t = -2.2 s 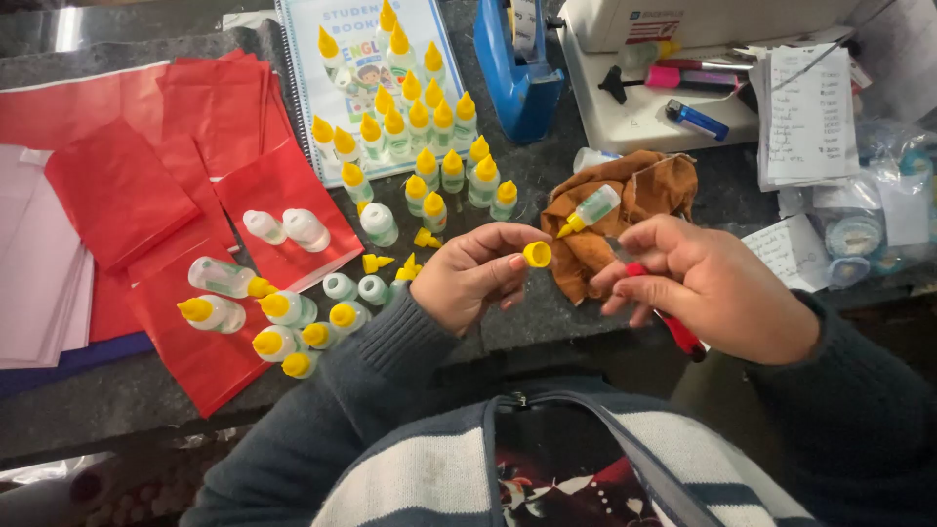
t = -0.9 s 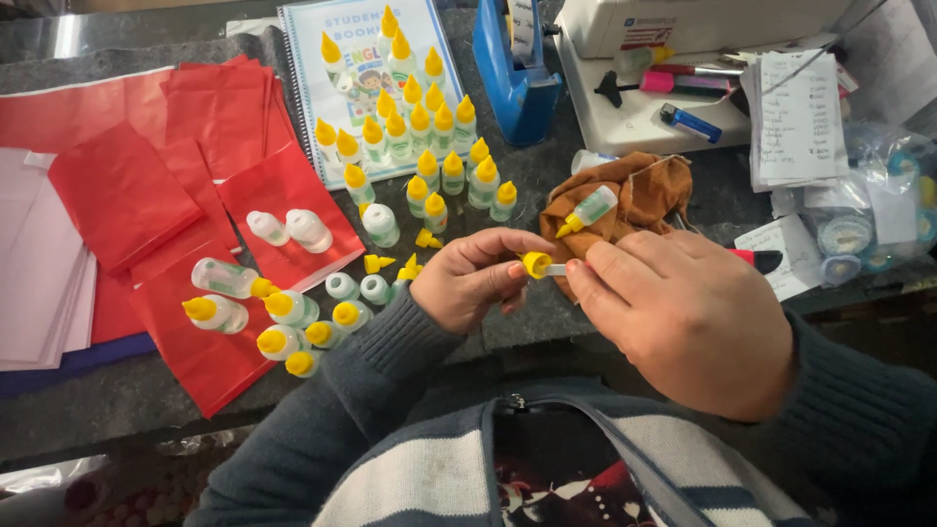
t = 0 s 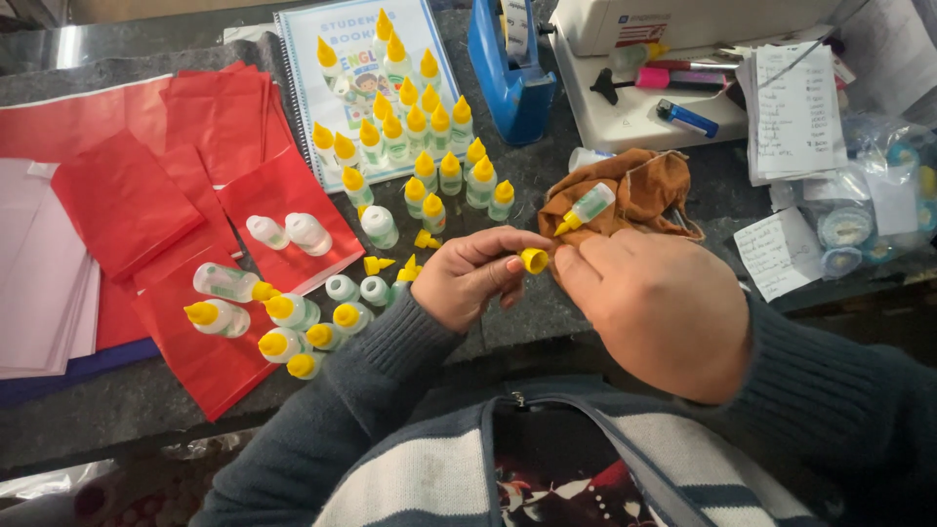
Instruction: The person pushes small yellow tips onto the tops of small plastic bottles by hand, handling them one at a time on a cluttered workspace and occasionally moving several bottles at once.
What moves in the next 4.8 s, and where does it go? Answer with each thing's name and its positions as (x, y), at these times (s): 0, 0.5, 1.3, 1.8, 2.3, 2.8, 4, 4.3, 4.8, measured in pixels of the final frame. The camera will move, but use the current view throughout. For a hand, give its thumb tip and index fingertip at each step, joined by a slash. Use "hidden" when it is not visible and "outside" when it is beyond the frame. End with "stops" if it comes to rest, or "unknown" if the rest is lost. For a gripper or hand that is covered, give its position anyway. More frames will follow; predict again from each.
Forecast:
yellow nozzle cap: (534, 261) (531, 260) (544, 270) (535, 261) (530, 249) (519, 228) (539, 257) stops
red and black utility knife: hidden hidden hidden hidden hidden (653, 249) (672, 234) (643, 240) (622, 256)
left hand: (524, 264)/(548, 247) (521, 264)/(541, 247) (537, 282)/(554, 255) (530, 273)/(545, 248) (519, 259)/(533, 233) (508, 239)/(522, 214) (530, 262)/(547, 245) stops
right hand: (581, 293)/(564, 261) (558, 265)/(580, 277) (562, 274)/(580, 273) (556, 263)/(573, 285) (569, 268)/(590, 297) (598, 247)/(586, 235) (576, 266)/(638, 252) (596, 275)/(644, 244) (587, 263)/(583, 244)

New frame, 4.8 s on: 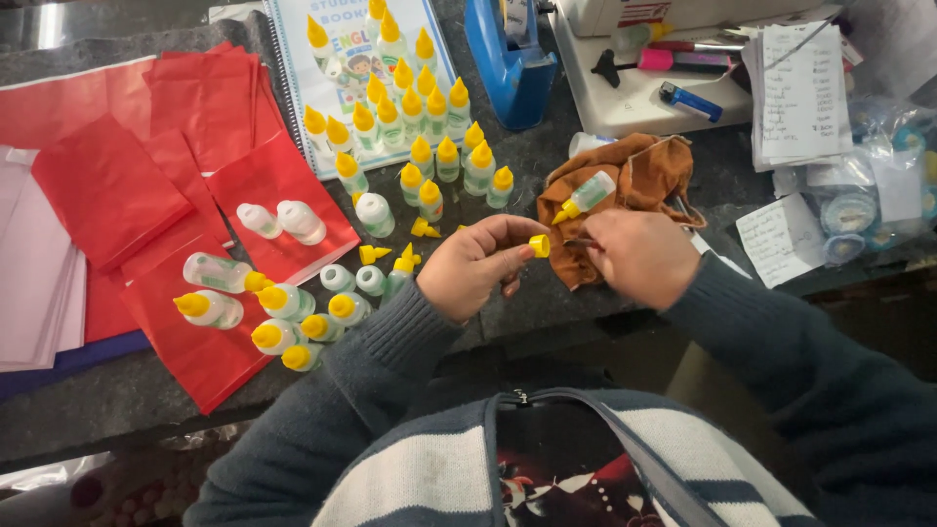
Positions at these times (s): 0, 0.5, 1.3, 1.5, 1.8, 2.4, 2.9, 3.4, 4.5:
red and black utility knife: (622, 246) (624, 242) hidden hidden hidden (640, 257) (650, 258) stops
left hand: (530, 252)/(546, 236) (528, 249)/(545, 233) (515, 247)/(537, 224) (514, 244)/(536, 225) (502, 237)/(531, 223) (500, 225)/(532, 239) (507, 239)/(539, 239) (510, 244)/(540, 247) (516, 246)/(542, 250)
right hand: (587, 253)/(583, 234) (580, 250)/(603, 241) (603, 252)/(608, 247) (595, 257)/(607, 247) (577, 256)/(604, 248) (590, 283)/(611, 243) (620, 272)/(591, 238) (585, 288)/(577, 259) (580, 290)/(574, 268)

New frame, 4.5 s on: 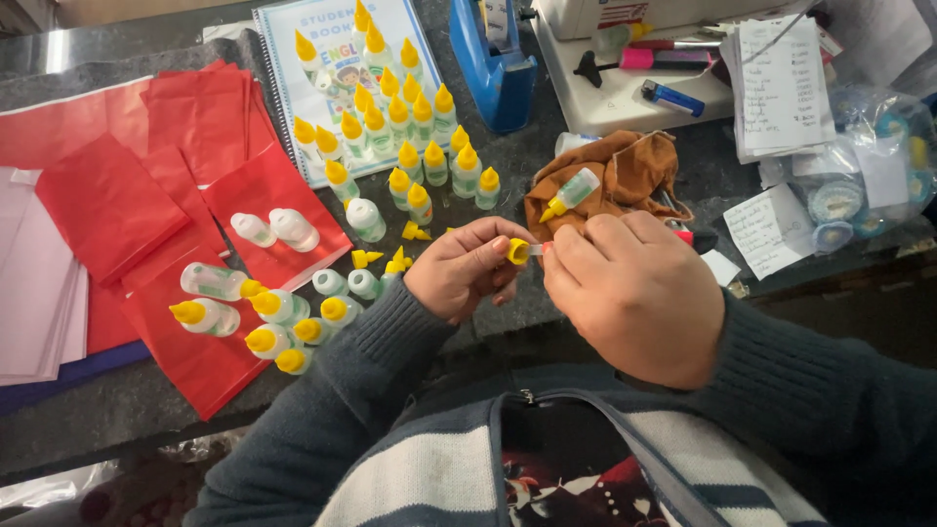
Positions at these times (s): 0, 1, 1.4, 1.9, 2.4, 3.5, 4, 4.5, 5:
red and black utility knife: (630, 244) (617, 243) (596, 249) (582, 252) (586, 256) (621, 254) hidden hidden hidden
left hand: (503, 240)/(529, 244) (505, 236)/(527, 254) (508, 240)/(526, 253) (517, 245)/(531, 257) (511, 240)/(534, 255) (509, 237)/(533, 237) (516, 247)/(536, 246) stops
right hand: (562, 277)/(555, 255) (527, 266)/(563, 261) (524, 264)/(561, 262) (529, 260)/(572, 259) (535, 265)/(583, 267) (524, 250)/(556, 258) (532, 261)/(554, 262) (538, 261)/(571, 265) (540, 258)/(566, 264)

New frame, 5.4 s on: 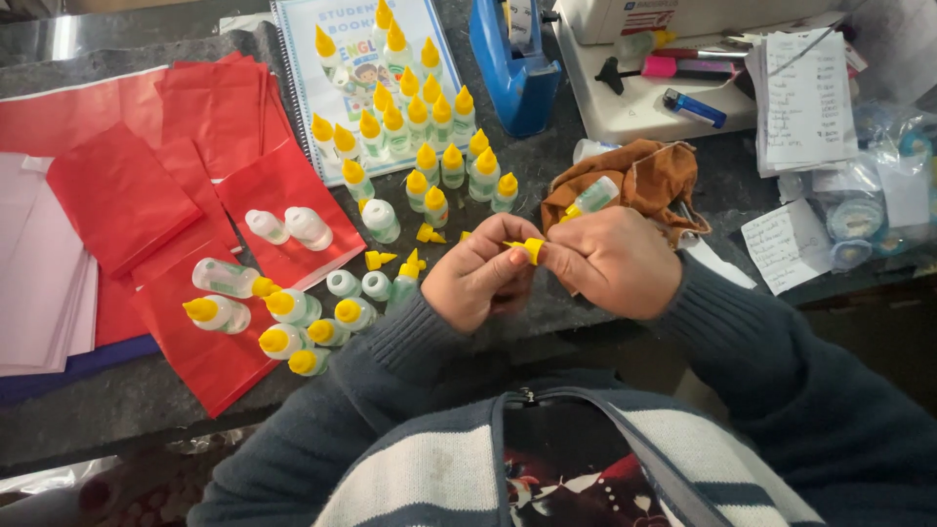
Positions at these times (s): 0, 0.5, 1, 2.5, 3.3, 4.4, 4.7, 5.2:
left hand: (521, 248)/(533, 245) (515, 249)/(532, 249) (509, 252)/(532, 252) (525, 269)/(540, 255) (528, 268)/(542, 249) (520, 265)/(538, 250) (516, 259)/(535, 248) (505, 253)/(526, 234)
right hand: (537, 254)/(568, 271) (540, 257)/(562, 273) (537, 265)/(565, 279) (550, 271)/(561, 279) (551, 266)/(570, 276) (549, 272)/(561, 286) (551, 274)/(582, 285) (547, 257)/(574, 272)

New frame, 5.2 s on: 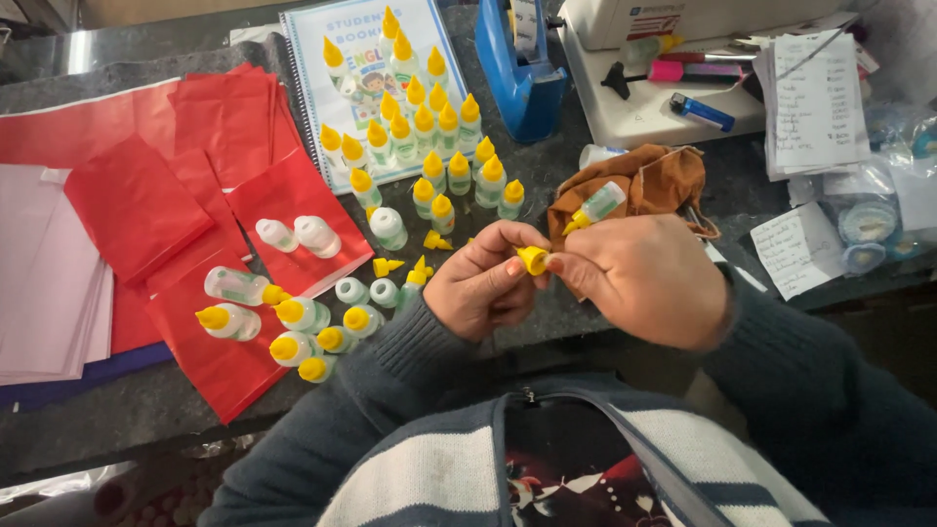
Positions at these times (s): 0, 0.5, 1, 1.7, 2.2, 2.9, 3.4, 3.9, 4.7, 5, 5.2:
left hand: (514, 260)/(535, 242) (529, 268)/(542, 248) (535, 278)/(550, 262) (524, 267)/(540, 251) (519, 265)/(536, 249) (526, 270)/(543, 254) (524, 268)/(545, 257) (511, 260)/(538, 252) (509, 252)/(529, 239) (507, 250)/(529, 241) (510, 252)/(529, 246)
right hand: (556, 265)/(583, 280) (552, 270)/(579, 275) (557, 283)/(587, 279) (547, 269)/(580, 266) (544, 270)/(578, 272) (551, 277)/(577, 269) (553, 280)/(565, 288) (562, 273)/(594, 293) (549, 261)/(580, 267) (543, 268)/(574, 271) (541, 271)/(575, 277)

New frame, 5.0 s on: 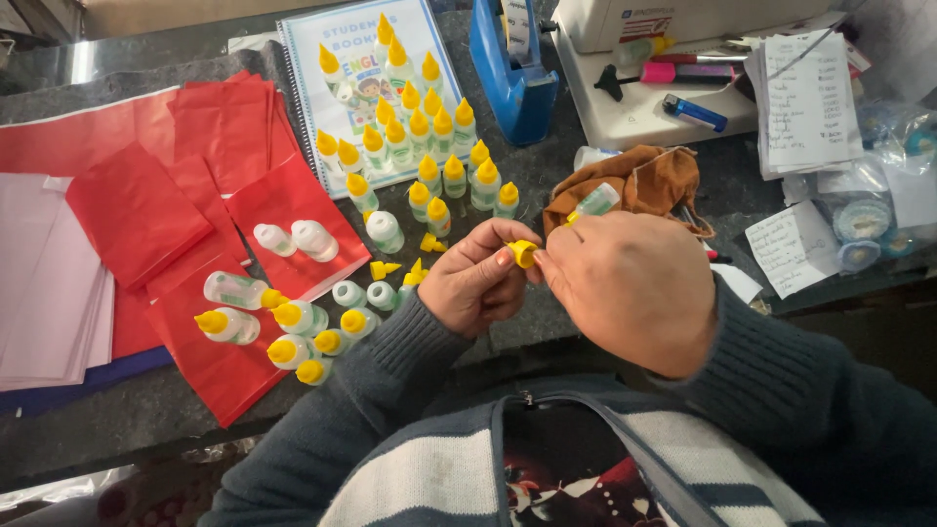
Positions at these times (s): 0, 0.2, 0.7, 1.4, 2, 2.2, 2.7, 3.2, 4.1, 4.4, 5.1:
yellow nozzle cap: (523, 253) (525, 257) (535, 264) (536, 267) (525, 253) (524, 251) (521, 248) (525, 255) (527, 253) (526, 256) (521, 271)
red and black utility knife: (637, 256) (637, 248) (629, 237) (630, 238) (631, 239) (631, 239) (632, 248) (618, 231) hidden hidden hidden
left hand: (505, 249)/(526, 240) (507, 252)/(527, 246) (522, 261)/(541, 253) (524, 265)/(542, 257) (505, 248)/(528, 243) (505, 247)/(526, 238) (503, 244)/(522, 239) (510, 251)/(528, 247) (512, 251)/(530, 246) (515, 250)/(531, 251) (507, 246)/(520, 278)

